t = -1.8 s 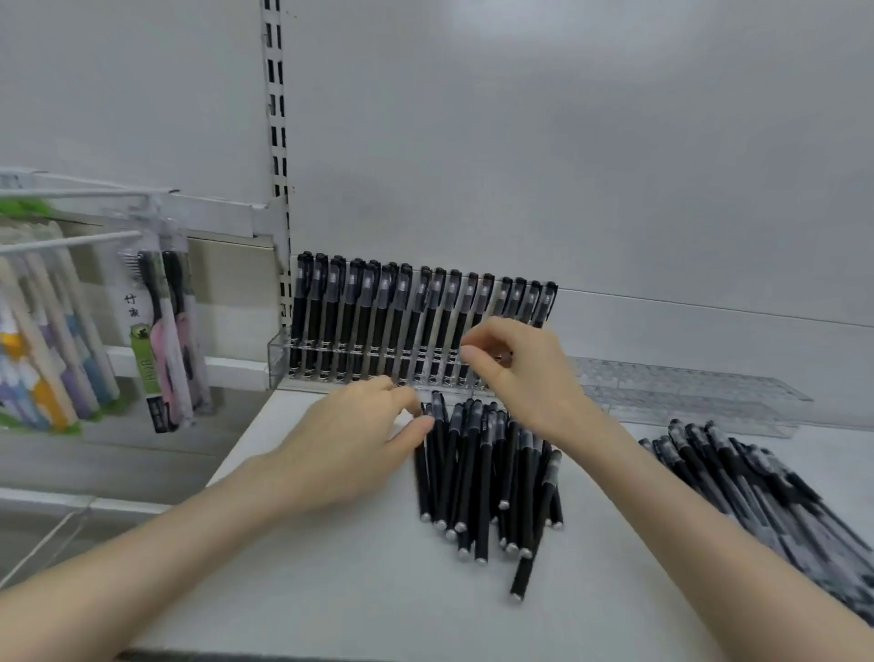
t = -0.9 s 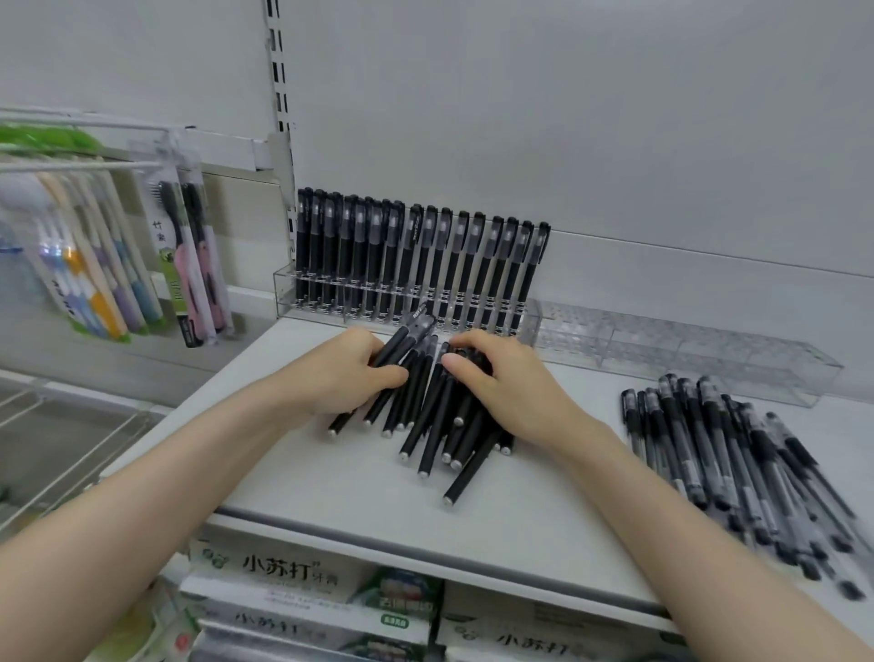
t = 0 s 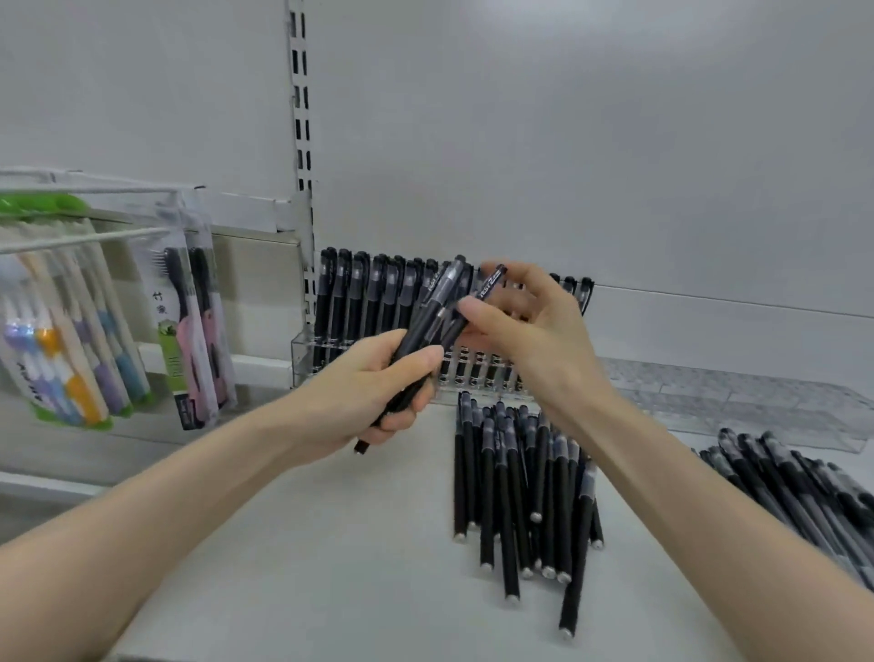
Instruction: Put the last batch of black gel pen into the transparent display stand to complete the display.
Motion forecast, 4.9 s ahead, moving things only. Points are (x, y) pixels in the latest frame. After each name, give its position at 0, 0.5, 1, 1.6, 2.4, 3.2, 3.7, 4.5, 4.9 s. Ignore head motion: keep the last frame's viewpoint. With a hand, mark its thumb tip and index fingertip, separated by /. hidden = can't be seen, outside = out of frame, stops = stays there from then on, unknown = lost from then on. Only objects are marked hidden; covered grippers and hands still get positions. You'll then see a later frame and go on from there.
bunch of black gel pens: (417, 348) (378, 308) (392, 350) (397, 349) (396, 349) (396, 342) (408, 353) hidden hidden
black gel pen: (448, 334) (475, 272) (454, 304) hidden hidden hidden hidden hidden hidden
black gel pen: hidden hidden hidden (421, 343) (496, 288) (468, 318) hidden hidden hidden
black gel pen: hidden hidden hidden hidden hidden hidden (436, 334) (498, 298) (489, 314)
left hand: (445, 349)/(435, 369) (402, 315)/(412, 331) (417, 344)/(423, 368) (432, 349)/(435, 370) (413, 342)/(416, 361) (416, 340)/(416, 354) (440, 356)/(430, 368) (425, 345)/(443, 351) (425, 348)/(447, 342)
right hand: (464, 297)/(475, 265) (486, 250)/(509, 205) (463, 278)/(469, 243) (437, 310)/(444, 291) (509, 262)/(530, 224) (481, 290)/(476, 259) (452, 309)/(463, 278) (502, 278)/(520, 240) (504, 291)/(500, 259)

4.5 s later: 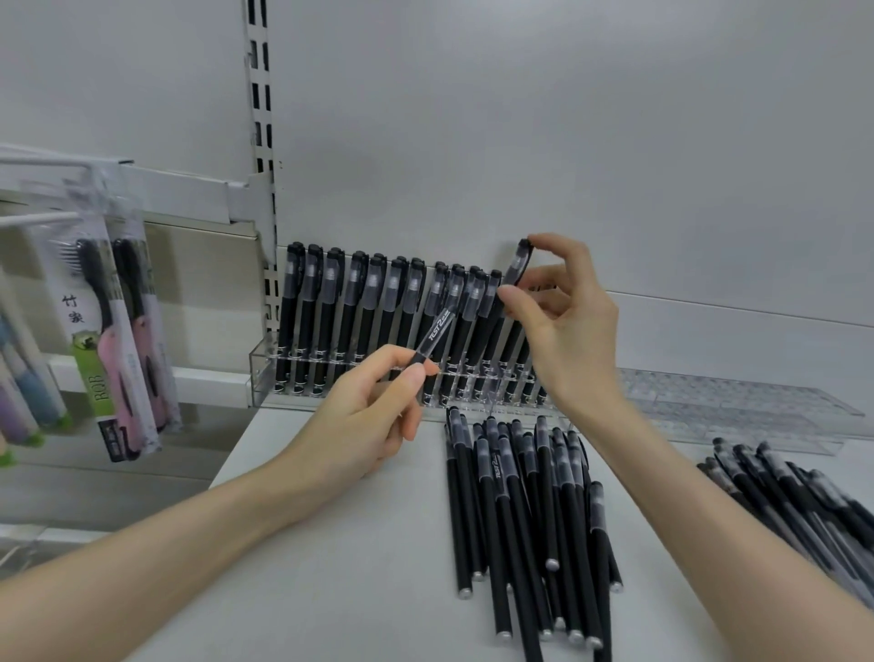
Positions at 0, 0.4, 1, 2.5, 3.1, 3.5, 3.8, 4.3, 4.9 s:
black gel pen: (498, 307) (485, 323) hidden hidden hidden hidden hidden hidden hidden
black gel pen: (417, 362) (418, 360) (444, 356) (499, 330) hidden hidden hidden hidden hidden
bunch of black gel pens: hidden hidden hidden hidden hidden (483, 521) (430, 518) (515, 488) (438, 325)
left hand: (417, 363)/(437, 368) (416, 366)/(441, 359) (432, 387)/(444, 380) (435, 423)/(421, 383) (488, 429)/(454, 425) (524, 498)/(483, 463) (470, 492)/(441, 502) (565, 468)/(547, 485) (471, 320)/(459, 329)
right hand: (502, 284)/(526, 241) (502, 298)/(498, 262) (466, 320)/(475, 284) (522, 297)/(511, 264) (539, 351)/(533, 344) (526, 462)/(512, 455) (529, 475)/(511, 435) (565, 430)/(558, 431) (582, 266)/(627, 218)

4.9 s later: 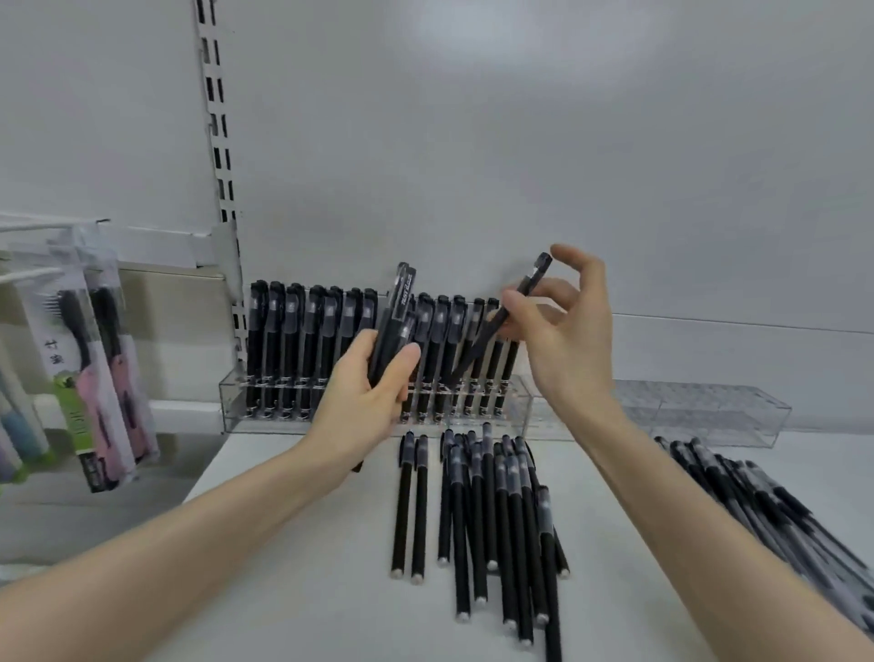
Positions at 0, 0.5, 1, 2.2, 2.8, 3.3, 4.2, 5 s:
bunch of black gel pens: (386, 348) (389, 365) (398, 380) (399, 369) (404, 370) (417, 384) hidden hidden
black gel pen: (498, 318) (478, 326) (465, 358) hidden hidden hidden hidden hidden
black gel pen: hidden hidden hidden (519, 317) (481, 356) hidden hidden hidden
black gel pen: hidden hidden hidden hidden hidden (441, 375) (525, 324) (499, 358)
left hand: (414, 342)/(407, 350) (417, 373)/(414, 384) (424, 385)/(412, 410) (412, 373)/(427, 384) (416, 372)/(436, 385) (434, 387)/(449, 394) (425, 383)/(440, 393) (429, 389)/(450, 387)
right hand: (507, 290)/(541, 247) (480, 306)/(494, 262) (472, 329)/(472, 297) (527, 296)/(557, 262) (488, 328)/(489, 297) (460, 351)/(464, 329) (536, 302)/(561, 266) (502, 322)/(511, 306)

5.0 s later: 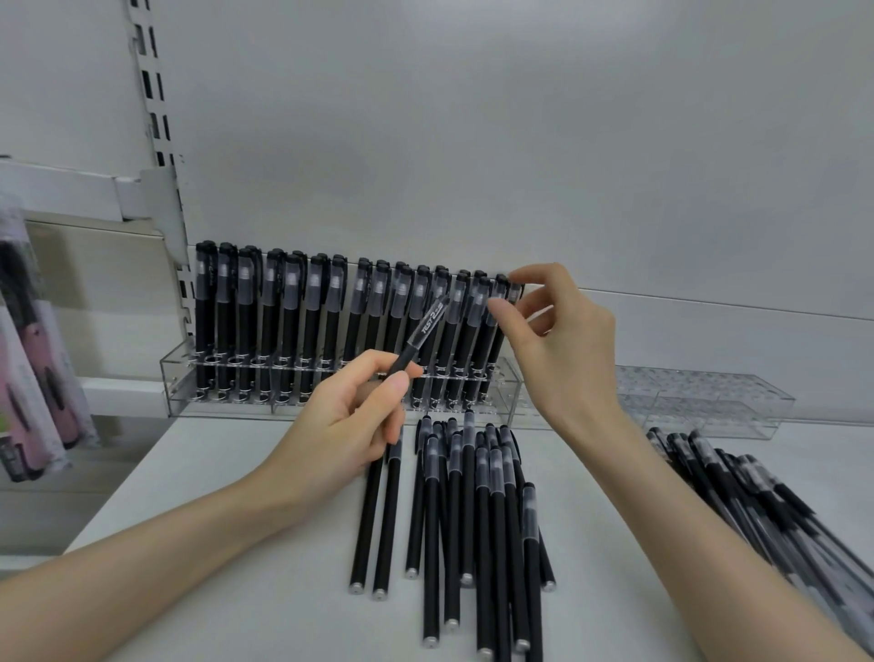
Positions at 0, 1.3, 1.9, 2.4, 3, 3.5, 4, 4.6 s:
black gel pen: (402, 363) (522, 310) (502, 341) hidden hidden hidden hidden hidden
bunch of black gel pens: hidden hidden hidden (418, 515) (376, 501) (351, 449) (149, 364) (50, 383)
black gel pen: hidden hidden hidden hidden hidden hidden (249, 305) (160, 268)
left hand: (403, 373)/(428, 370) (425, 426)/(420, 384) (431, 419)/(420, 387) (475, 512)/(429, 444) (410, 498)/(368, 522) (387, 435)/(415, 418) (177, 370)/(203, 362) (59, 349)/(116, 381)
right hand: (490, 296)/(501, 278) (542, 287)/(551, 245) (513, 304)/(516, 283) (454, 461)/(445, 424) (451, 461)/(444, 424) (403, 396)/(409, 358) (248, 257)/(283, 196) (170, 237)/(179, 178)

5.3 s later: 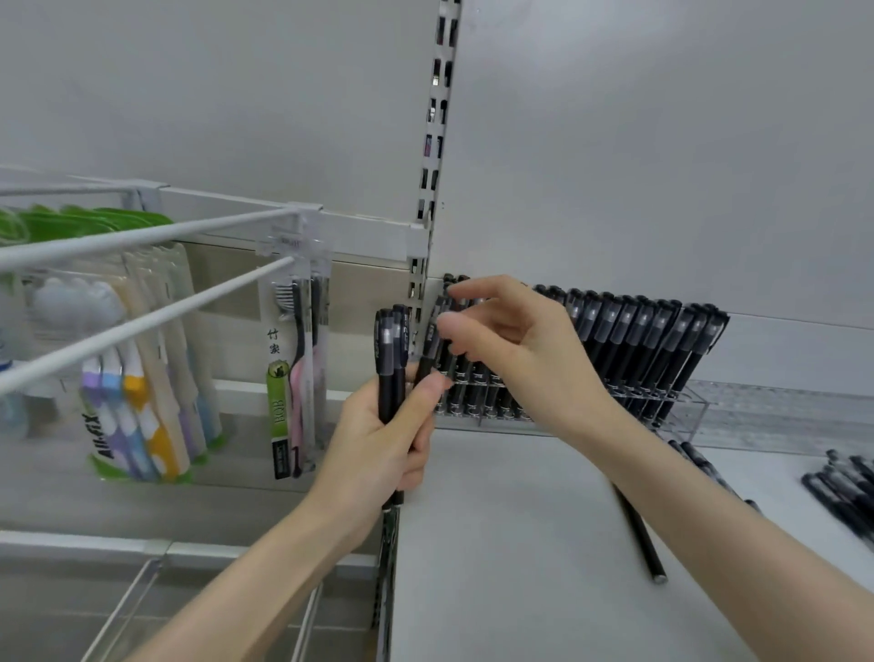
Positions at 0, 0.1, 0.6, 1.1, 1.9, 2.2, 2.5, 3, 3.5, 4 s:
bunch of black gel pens: (392, 400) (407, 397) (408, 392) (383, 388) (434, 380) hidden hidden hidden hidden hidden
black gel pen: (425, 371) (441, 369) (480, 323) (471, 307) hidden hidden hidden hidden hidden hidden
black gel pen: hidden hidden hidden hidden (452, 370) (472, 377) (512, 314) (479, 338) hidden hidden
black gel pen: hidden hidden hidden hidden hidden (436, 401) (402, 387) (420, 386) (430, 381) (478, 364)
left hand: (441, 376)/(438, 399) (461, 379)/(464, 396) (437, 368)/(445, 387) (403, 370)/(424, 378) (469, 380)/(482, 396) (472, 374)/(492, 398) (421, 372)/(430, 398) (424, 388)/(442, 394) (431, 394)/(455, 381) (470, 400)/(486, 401)
right hand: (442, 316)/(445, 294) (443, 331)/(452, 303) (494, 293)/(512, 244) (480, 279)/(497, 236) (456, 329)/(465, 300) (488, 328)/(496, 286) (524, 271)/(549, 240) (496, 304)/(494, 275) (489, 303)/(491, 278) (492, 337)/(513, 294)

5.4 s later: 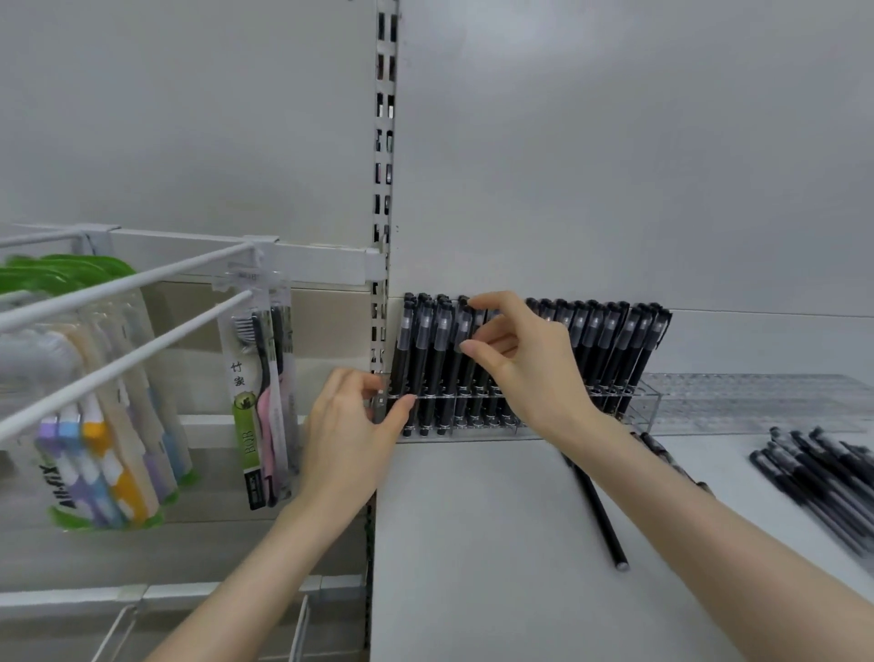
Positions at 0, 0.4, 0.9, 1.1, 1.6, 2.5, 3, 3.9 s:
bunch of black gel pens: hidden hidden hidden (659, 508) (648, 501) (537, 400) (440, 358) (431, 360)
black gel pen: hidden hidden hidden hidden hidden (567, 396) (510, 324) (478, 366)
left hand: (410, 385)/(384, 374) (471, 419)/(454, 427) (709, 517)/(624, 487) (705, 510)/(619, 469) (637, 490)/(640, 519) (552, 409)/(555, 410) (457, 385)/(458, 405) (443, 381)/(457, 396)
right hand: (462, 339)/(464, 302) (547, 363)/(544, 368) (686, 472)/(669, 463) (685, 471)/(658, 458) (678, 479)/(649, 464) (578, 351)/(569, 343) (524, 297)/(529, 249) (486, 336)/(480, 301)

